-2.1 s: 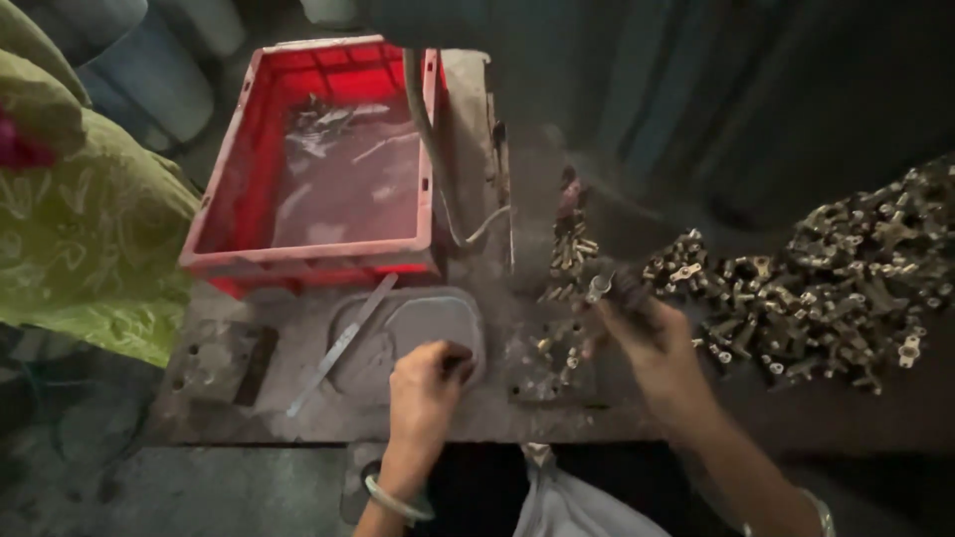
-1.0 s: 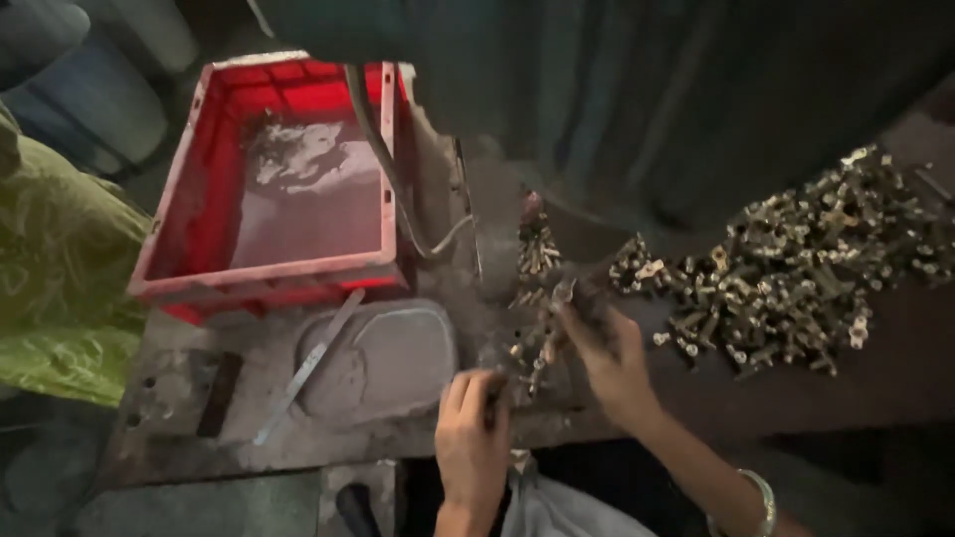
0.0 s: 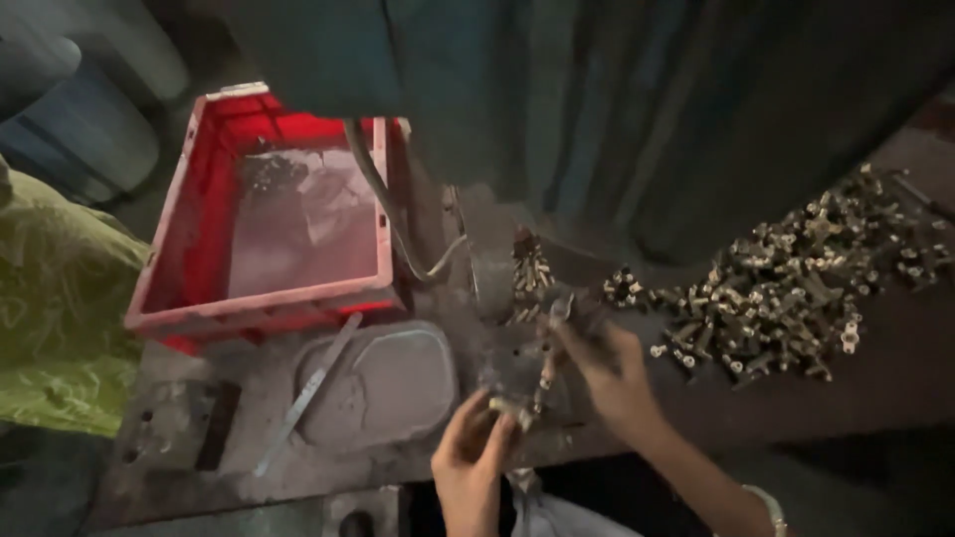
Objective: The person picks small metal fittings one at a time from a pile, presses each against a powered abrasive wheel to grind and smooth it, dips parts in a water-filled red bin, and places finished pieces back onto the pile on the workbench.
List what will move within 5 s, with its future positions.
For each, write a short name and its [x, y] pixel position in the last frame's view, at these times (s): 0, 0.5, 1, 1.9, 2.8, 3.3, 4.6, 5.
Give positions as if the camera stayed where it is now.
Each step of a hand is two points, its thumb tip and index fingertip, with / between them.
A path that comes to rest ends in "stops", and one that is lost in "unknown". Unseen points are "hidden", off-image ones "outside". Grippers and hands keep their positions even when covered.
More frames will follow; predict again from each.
dark handheld holding tool: [586, 324] [586, 378] [563, 387] [583, 332] [584, 321] [585, 300] [599, 307] [595, 304]
brass valve fitting: [561, 307] [557, 370] hidden hidden hidden hidden hidden hidden
brass valve fitting: [510, 409] hidden hidden [562, 310] [568, 308] [571, 307] [569, 295] [562, 297]
brass valve fitting: hidden hidden hidden hidden [659, 344] [602, 435] [538, 360] [538, 360]
left hand: [504, 421]/[487, 395] [514, 388]/[526, 348] [402, 365]/[399, 342] [558, 333]/[519, 293] [630, 369]/[594, 346] [595, 431]/[597, 427] [429, 404]/[437, 379] [431, 394]/[432, 390]
right hand: [566, 331]/[550, 326] [574, 375]/[568, 358] [586, 431]/[583, 413] [567, 341]/[557, 326] [566, 327]/[557, 315] [580, 317]/[559, 307] [572, 315]/[557, 300] [572, 315]/[555, 308]

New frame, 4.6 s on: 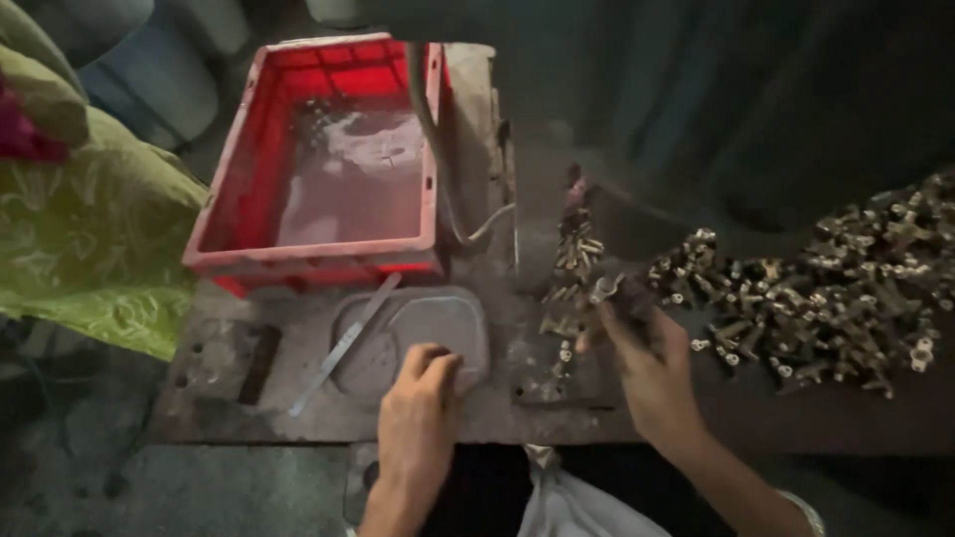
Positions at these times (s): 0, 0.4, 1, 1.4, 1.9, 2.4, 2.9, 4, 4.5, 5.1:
dark handheld holding tool: [634, 306] [630, 301] [623, 294] [628, 301] [625, 307] [630, 299] [625, 304] [607, 453] [608, 348] [629, 329]
brass valve fitting: [564, 358] [564, 358] [564, 358] [564, 358] [564, 358] [564, 358] [531, 343] hidden [579, 342] [614, 291]
left hand: [450, 381]/[460, 358] [453, 372]/[454, 369] [538, 401]/[532, 387] [560, 384]/[543, 380] [568, 316]/[570, 313] [539, 338]/[547, 300] [538, 362]/[534, 338] [532, 457]/[536, 442] [582, 365]/[571, 335] [649, 400]/[657, 355]
right hand: [605, 311]/[591, 293] [604, 310]/[587, 302] [602, 303]/[586, 292] [602, 310]/[586, 305] [603, 316]/[589, 306] [606, 310]/[591, 303] [603, 315]/[586, 306] [618, 489]/[616, 465] [597, 365]/[598, 342] [603, 308]/[594, 316]

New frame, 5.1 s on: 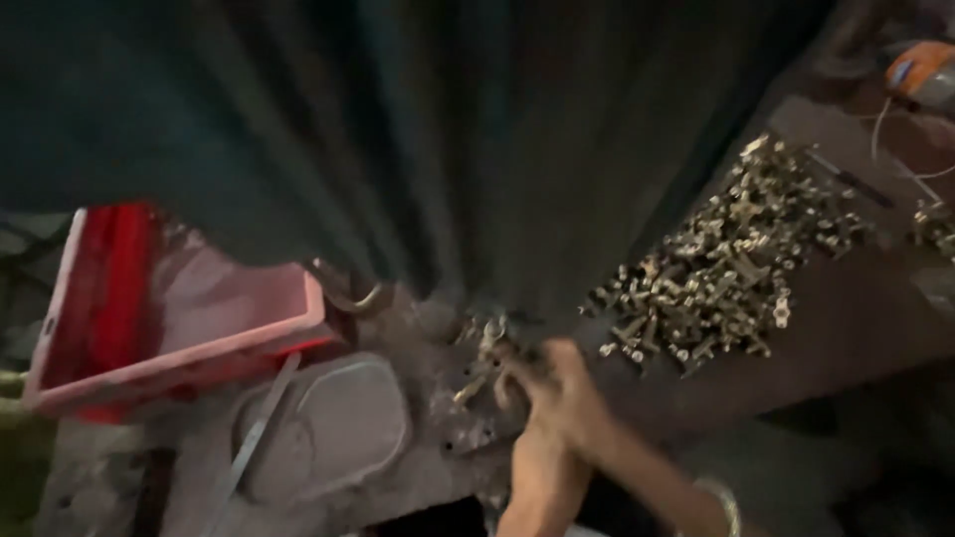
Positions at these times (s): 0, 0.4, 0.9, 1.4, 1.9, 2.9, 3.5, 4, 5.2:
dark handheld holding tool: [528, 357] [533, 351] [529, 341] [528, 322] [520, 337] [514, 339] [519, 337] [521, 344] [542, 403]
brass valve fitting: [492, 334] [493, 333] [493, 333] [493, 332] [490, 331] [486, 334] [488, 337] [490, 339] [506, 399]
left hand: [571, 414]/[566, 369] [575, 384]/[541, 370] [512, 449]/[523, 408] [560, 372]/[564, 362] [380, 456]/[378, 434] [477, 474]/[464, 456] [481, 443]/[478, 426] [457, 416]/[460, 391] [451, 423]/[457, 386]
right hand: [498, 345]/[495, 352] [513, 368]/[514, 348] [515, 359]/[496, 341] [514, 348]/[493, 340] [498, 349]/[487, 348] [494, 347]/[479, 339] [493, 350]/[480, 343] [496, 350]/[484, 348] [524, 401]/[515, 374]

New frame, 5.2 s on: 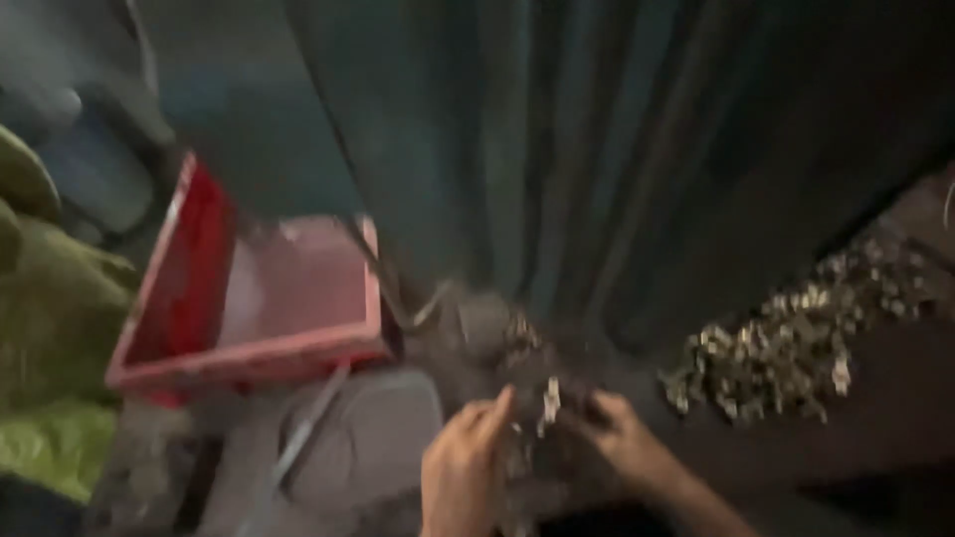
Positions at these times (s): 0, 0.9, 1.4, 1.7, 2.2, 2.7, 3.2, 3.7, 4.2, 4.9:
dark handheld holding tool: [582, 409] [572, 378] [525, 323] [524, 308] [509, 341] [509, 334] [508, 346] [516, 348] [512, 343] [529, 317]
brass valve fitting: hidden [547, 383] [547, 336] [535, 318] [540, 321] [547, 326] [549, 334] [554, 340] stops
brass valve fitting: hidden hidden hidden hidden [616, 406] [571, 407] [581, 451] [551, 432] [525, 416] [525, 416]
left hand: [496, 416]/[507, 380] [545, 412]/[531, 384] [502, 441]/[487, 399] [637, 397]/[638, 356] [627, 414]/[625, 398] [567, 465]/[578, 419] [561, 446]/[566, 434] [561, 456]/[571, 412] [560, 349]/[534, 335] [602, 461]/[607, 449]
right hand: [564, 404]/[556, 375] [551, 417]/[547, 390] [511, 324]/[524, 332] [518, 335]/[519, 324] [505, 344]/[540, 368] [508, 364]/[554, 385] [510, 365]/[555, 391] [512, 372]/[552, 392] [507, 371]/[550, 382] [504, 332]/[512, 337]

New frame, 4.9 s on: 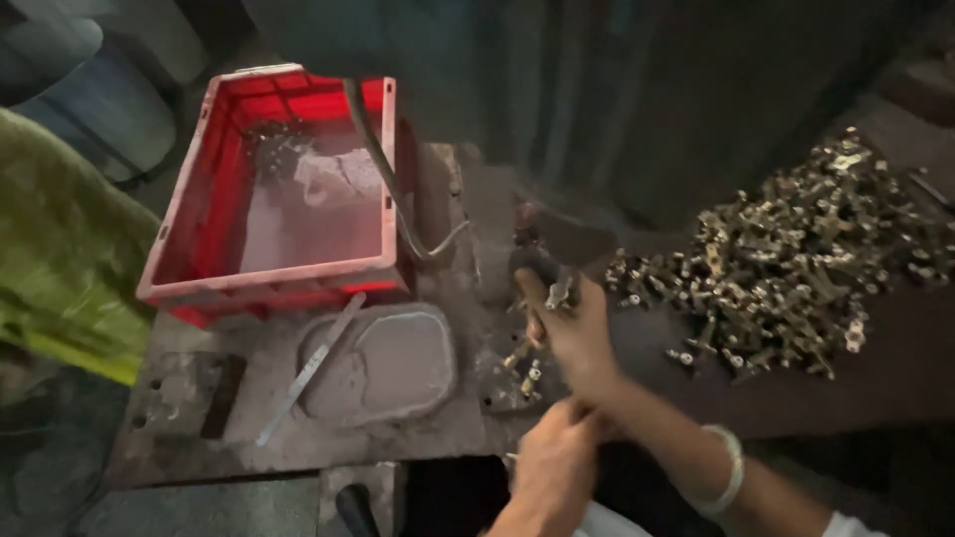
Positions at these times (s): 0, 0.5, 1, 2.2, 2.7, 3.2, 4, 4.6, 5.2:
dark handheld holding tool: [534, 273] [524, 270] [522, 268] [527, 278] [516, 293] [563, 409] [522, 303] [540, 283] [531, 299]
brass valve fitting: [561, 294] [555, 286] [554, 279] [555, 291] [539, 292] hidden hidden hidden hidden
brass valve fitting: [531, 377] [531, 377] [531, 377] [498, 387] [507, 417] [517, 454] [549, 309] [549, 301] [558, 290]
left hand: [597, 417]/[603, 407] [419, 401]/[424, 376] [492, 406]/[487, 394] [496, 400]/[485, 374] [526, 341]/[538, 303] [513, 465]/[517, 437] [557, 353]/[511, 297] [680, 377]/[686, 341] [603, 428]/[599, 402]
right hand: [510, 285]/[517, 292] [513, 275]/[517, 290] [513, 272]/[519, 291] [517, 274]/[532, 315] [528, 315]/[529, 315] [586, 454]/[567, 415] [515, 318]/[511, 313] [523, 282]/[538, 317] [531, 318]/[567, 329]

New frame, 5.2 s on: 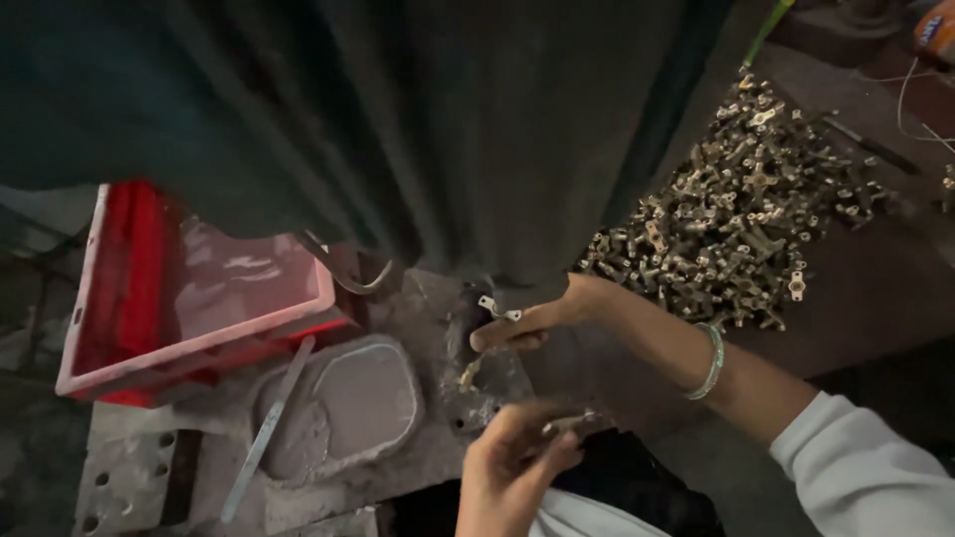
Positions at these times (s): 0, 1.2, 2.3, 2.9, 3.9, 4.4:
dark handheld holding tool: [470, 327] [470, 293] [474, 295] [468, 307] [496, 366] [512, 367]
brass valve fitting: [498, 309] [499, 306] [502, 298] [501, 308] [497, 363] hidden
brass valve fitting: [567, 424] [473, 384] stops
left hand: [569, 439]/[564, 411] [433, 454]/[444, 424] [500, 428]/[489, 415] [460, 379]/[455, 353] [488, 388]/[464, 362] [410, 412]/[402, 381]
right hand: [471, 348]/[513, 349] [460, 290]/[478, 330] [460, 294]/[478, 322] [456, 306]/[473, 336] [510, 396]/[506, 378] [525, 397]/[524, 384]

